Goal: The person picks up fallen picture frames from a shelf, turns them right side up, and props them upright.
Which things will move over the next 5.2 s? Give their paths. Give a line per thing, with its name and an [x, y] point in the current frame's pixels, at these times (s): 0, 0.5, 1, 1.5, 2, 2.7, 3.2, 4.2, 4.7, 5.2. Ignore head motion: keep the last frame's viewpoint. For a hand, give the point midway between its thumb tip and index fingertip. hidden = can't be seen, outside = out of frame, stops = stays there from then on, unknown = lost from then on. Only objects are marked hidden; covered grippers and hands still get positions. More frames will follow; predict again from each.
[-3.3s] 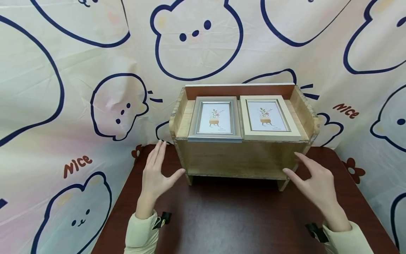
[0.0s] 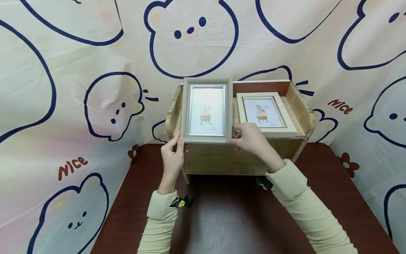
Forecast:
silver-gray picture frame: [207, 111] [208, 111] [207, 106] [209, 96] [208, 94] [206, 94] stops
left hand: [177, 134] [176, 136] [178, 132] [181, 124] [182, 123] [182, 123] [170, 97] [174, 88] [177, 90] [178, 93]
right hand: [224, 139] [227, 120] [227, 104] [228, 95] [230, 81] [226, 69] [227, 69] [224, 64] [220, 55] [214, 49]

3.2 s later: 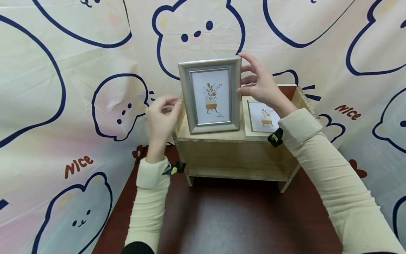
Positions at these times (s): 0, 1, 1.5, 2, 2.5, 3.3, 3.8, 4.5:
left hand: [176, 100] [180, 91] [182, 93] [184, 96] [187, 97] [190, 97] [192, 102] [200, 109]
right hand: [233, 72] [230, 68] [226, 58] [220, 53] [218, 52] [208, 67] [200, 73] [200, 75]

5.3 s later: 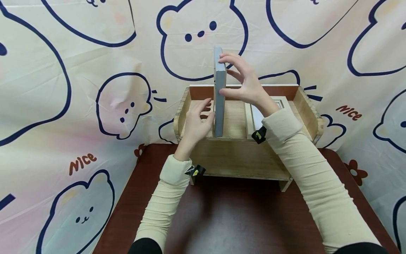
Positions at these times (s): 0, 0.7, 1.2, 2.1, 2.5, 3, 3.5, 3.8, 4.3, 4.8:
silver-gray picture frame: [219, 91] [219, 91] [208, 93] stops
left hand: [209, 105] [197, 105] [192, 108] [189, 110] [204, 114] [211, 113] [209, 112] [207, 111] [203, 109] [202, 109]
right hand: [216, 76] [214, 76] [198, 78] [193, 83] [194, 77] [194, 78] [192, 79] [192, 78] [189, 77] [190, 75]

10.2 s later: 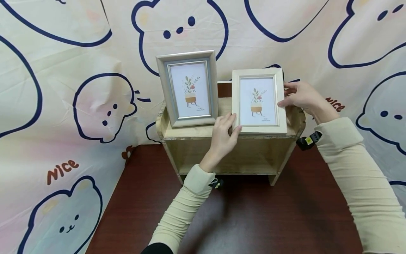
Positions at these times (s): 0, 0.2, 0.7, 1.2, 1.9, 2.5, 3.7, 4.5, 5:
cream picture frame: [258, 102] [259, 100] [259, 93] [262, 92] [261, 90] stops
left hand: [234, 120] [233, 117] [232, 113] [231, 111] [228, 110] [229, 112] [234, 117] stops
right hand: [274, 93] [275, 93] [279, 82] [289, 65] [284, 65] [282, 62] [278, 59] [275, 49] [272, 49]

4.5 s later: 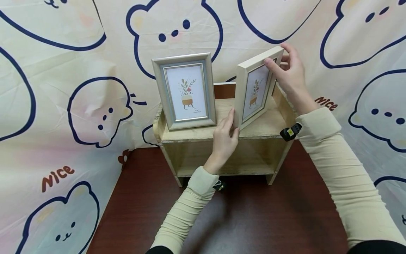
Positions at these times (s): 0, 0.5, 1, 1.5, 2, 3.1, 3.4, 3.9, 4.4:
left hand: [232, 118] [233, 119] [234, 119] [235, 119] [238, 120] [241, 122] [241, 121] [240, 113] [230, 110]
right hand: [269, 51] [266, 51] [261, 56] [260, 58] [258, 57] [250, 70] stops

